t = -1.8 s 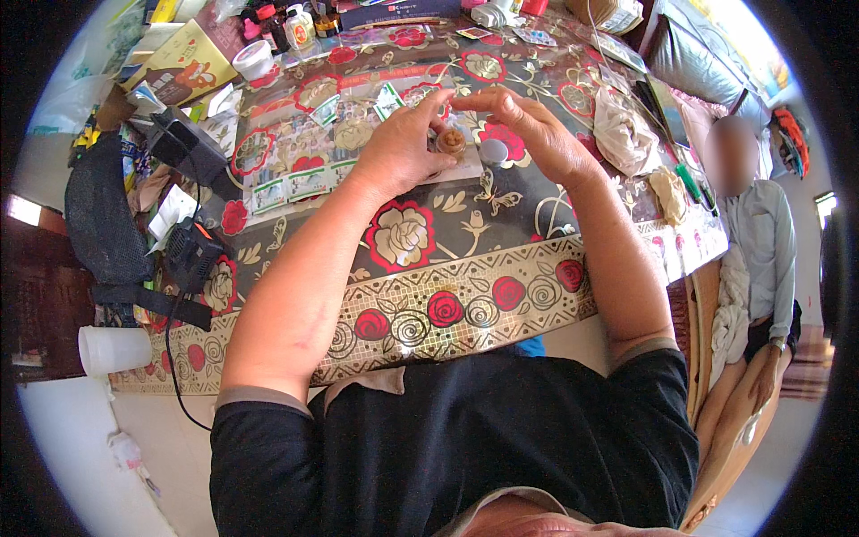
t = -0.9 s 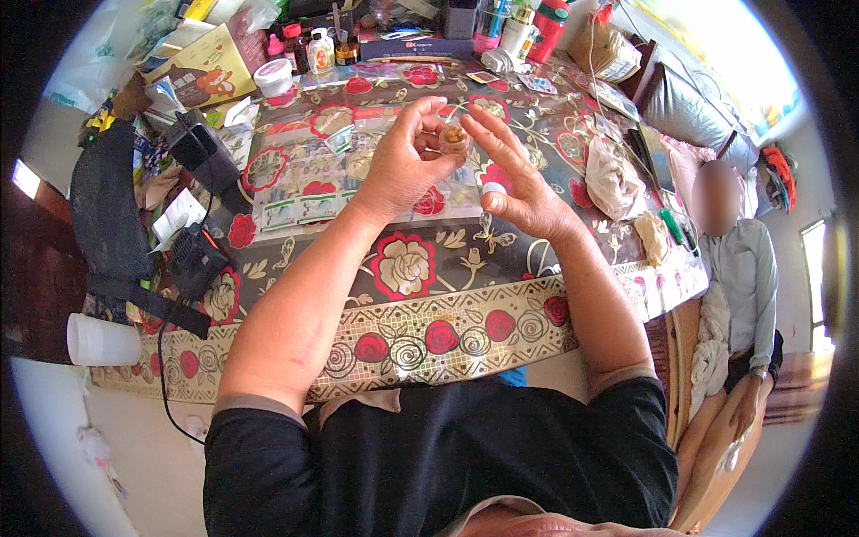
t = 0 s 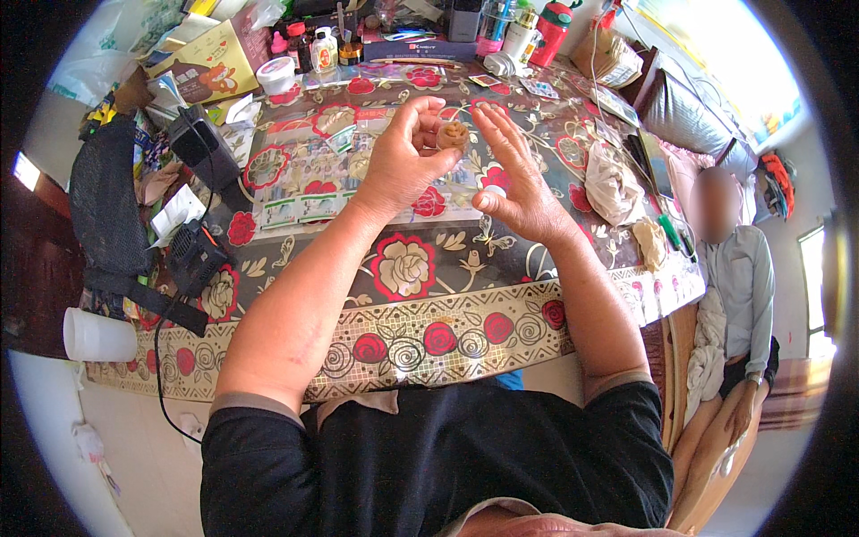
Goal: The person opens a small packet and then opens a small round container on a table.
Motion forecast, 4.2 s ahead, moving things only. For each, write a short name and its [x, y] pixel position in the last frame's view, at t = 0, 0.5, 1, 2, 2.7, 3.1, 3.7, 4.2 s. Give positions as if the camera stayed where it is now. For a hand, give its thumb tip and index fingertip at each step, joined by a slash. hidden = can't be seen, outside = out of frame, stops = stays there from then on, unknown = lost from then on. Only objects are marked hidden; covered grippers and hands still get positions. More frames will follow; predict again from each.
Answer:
small round clear jar of tan cream: [452, 136] [456, 140] [457, 137] [460, 139] [472, 165] [467, 165] [457, 149] [451, 136]
left hand: [461, 151]/[443, 106] [461, 156]/[452, 116] [469, 154]/[453, 107] [465, 157]/[454, 111] [462, 178]/[474, 119] [456, 175]/[472, 119] [452, 161]/[460, 111] [462, 154]/[447, 92]
right hand: [467, 211]/[479, 116] [457, 216]/[469, 122] [454, 209]/[468, 117] [486, 201]/[488, 122] [496, 230]/[472, 138] [489, 233]/[472, 142] [491, 217]/[483, 142] [472, 228]/[466, 141]

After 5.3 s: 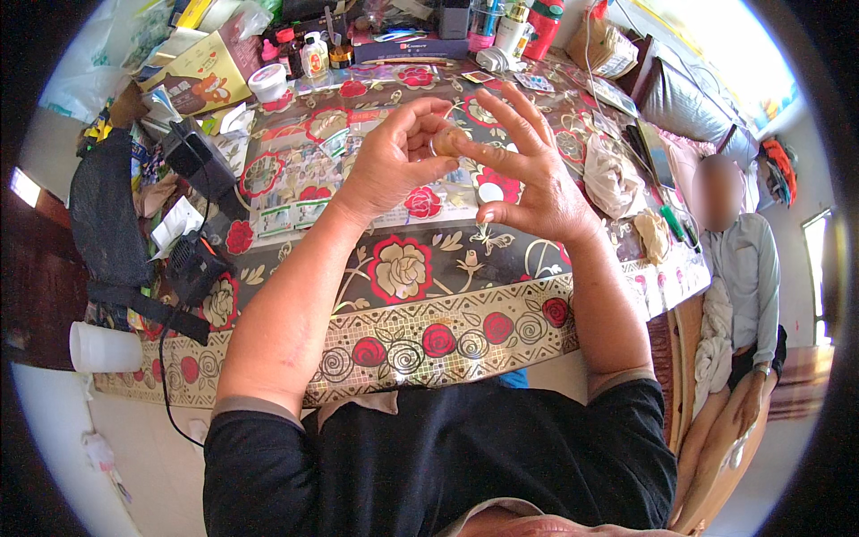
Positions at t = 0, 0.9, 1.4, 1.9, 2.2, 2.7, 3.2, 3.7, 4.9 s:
small round clear jar of tan cream: [450, 142] [453, 150] [440, 143] [432, 142] [424, 126] [429, 123] [437, 127] [436, 134] [440, 129]
left hand: [459, 165]/[450, 105] [446, 146]/[451, 105] [435, 149]/[440, 104] [422, 150]/[435, 111] [411, 129]/[423, 102] [416, 124]/[425, 103] [420, 125]/[434, 108] [420, 126]/[441, 112] [437, 137]/[428, 109]
right hand: [474, 223]/[462, 144] [464, 226]/[459, 127] [519, 206]/[492, 149] [503, 195]/[483, 113] unknown

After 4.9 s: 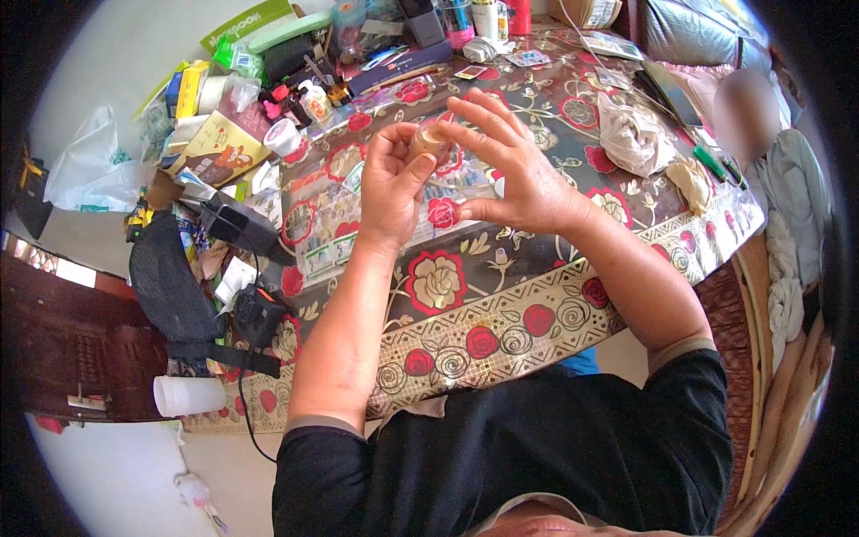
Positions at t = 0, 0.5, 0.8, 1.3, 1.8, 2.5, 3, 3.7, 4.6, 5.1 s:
left hand: [427, 154]/[414, 128] [425, 151]/[411, 127] [421, 150]/[401, 125] [441, 158]/[408, 127] [443, 154]/[407, 129] [450, 154]/[414, 132] [443, 154]/[416, 127] [437, 151]/[435, 126] [415, 147]/[423, 125] [437, 151]/[437, 116]
right hand: [462, 209]/[445, 127] [485, 189]/[457, 140] [462, 203]/[450, 130] [463, 208]/[448, 127] [462, 218]/[444, 134] [455, 214]/[436, 130] [474, 196]/[462, 102] [466, 212]/[448, 112] [482, 190]/[461, 113] [533, 117]/[453, 110]

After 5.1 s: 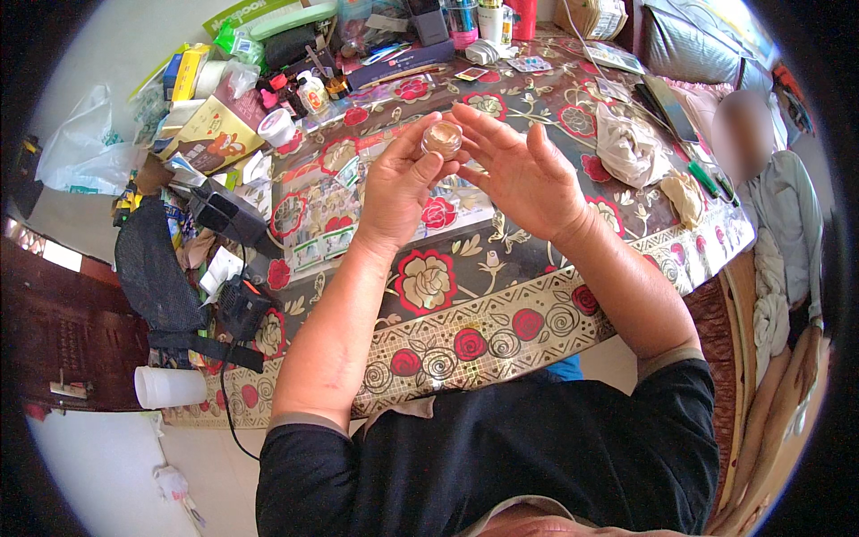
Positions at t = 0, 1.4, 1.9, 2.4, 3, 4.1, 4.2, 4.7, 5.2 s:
small round clear jar of tan cream: [442, 141] [429, 150] [443, 169] [451, 184] [439, 179] [425, 152] [423, 147] [430, 143] [435, 144]
left hand: [437, 149]/[439, 114] [404, 145]/[439, 120] [411, 143]/[456, 143] [420, 149]/[458, 180] [410, 145]/[464, 165] [389, 135]/[436, 133] [388, 134]/[429, 125] [403, 144]/[425, 120] [415, 150]/[425, 119]
right hand: [537, 122]/[456, 109] [483, 204]/[465, 110] [468, 238]/[443, 135] [483, 264]/[434, 168] [490, 258]/[444, 172] [483, 236]/[455, 129] [479, 239]/[452, 124] unknown

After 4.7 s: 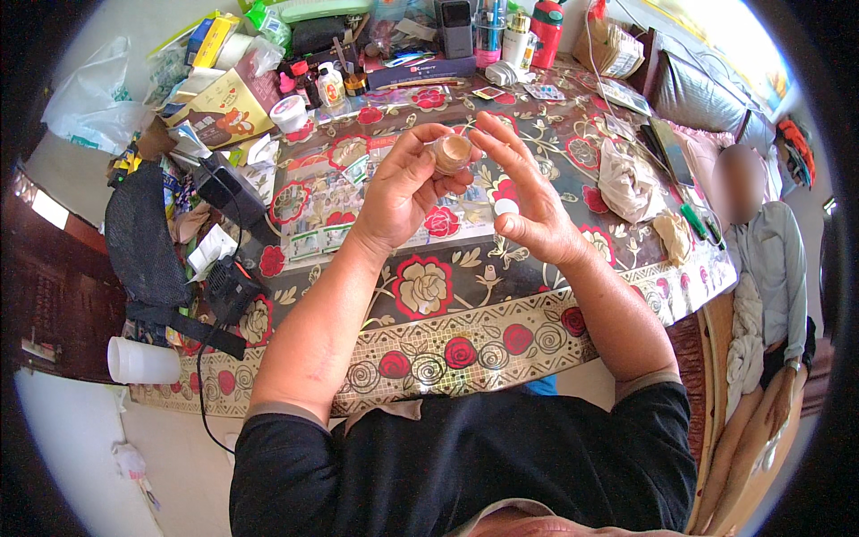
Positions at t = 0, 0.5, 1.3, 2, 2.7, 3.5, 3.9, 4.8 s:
small round clear jar of tan cream: [451, 153] [456, 155] [462, 160] [473, 180] [465, 177] [453, 151] [450, 148] [467, 160]
left hand: [426, 149]/[449, 130] [437, 157]/[448, 129] [444, 161]/[453, 134] [443, 167]/[474, 150] [441, 162]/[466, 148] [438, 152]/[444, 130] [436, 151]/[437, 128] [460, 168]/[458, 138]

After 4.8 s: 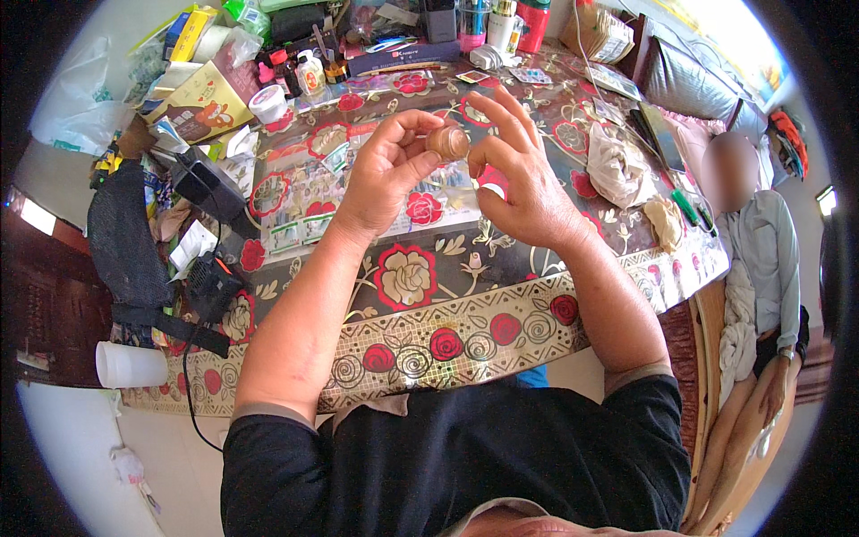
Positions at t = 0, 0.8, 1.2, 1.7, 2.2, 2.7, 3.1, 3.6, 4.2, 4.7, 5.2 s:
small round clear jar of tan cream: [448, 144] [434, 132] [432, 126] [434, 127] [434, 131] [430, 133] [433, 133] [435, 133] [436, 133] [428, 129] [461, 162]
left hand: [441, 153]/[439, 122] [424, 142]/[422, 112] [427, 141]/[413, 106] [440, 148]/[420, 112] [445, 150]/[418, 121] [442, 149]/[415, 121] [434, 143]/[415, 119] [445, 147]/[418, 122] [421, 135]/[419, 112] [401, 124]/[408, 110] [437, 152]/[447, 126]
right hand: [498, 185]/[481, 164] [499, 179]/[477, 141] [506, 187]/[463, 112] [478, 202]/[464, 110] [497, 175]/[460, 121] [504, 173]/[467, 143] [510, 166]/[469, 132] [491, 164]/[445, 135] [490, 186]/[457, 122] [497, 161]/[491, 108] [457, 192]/[464, 107]

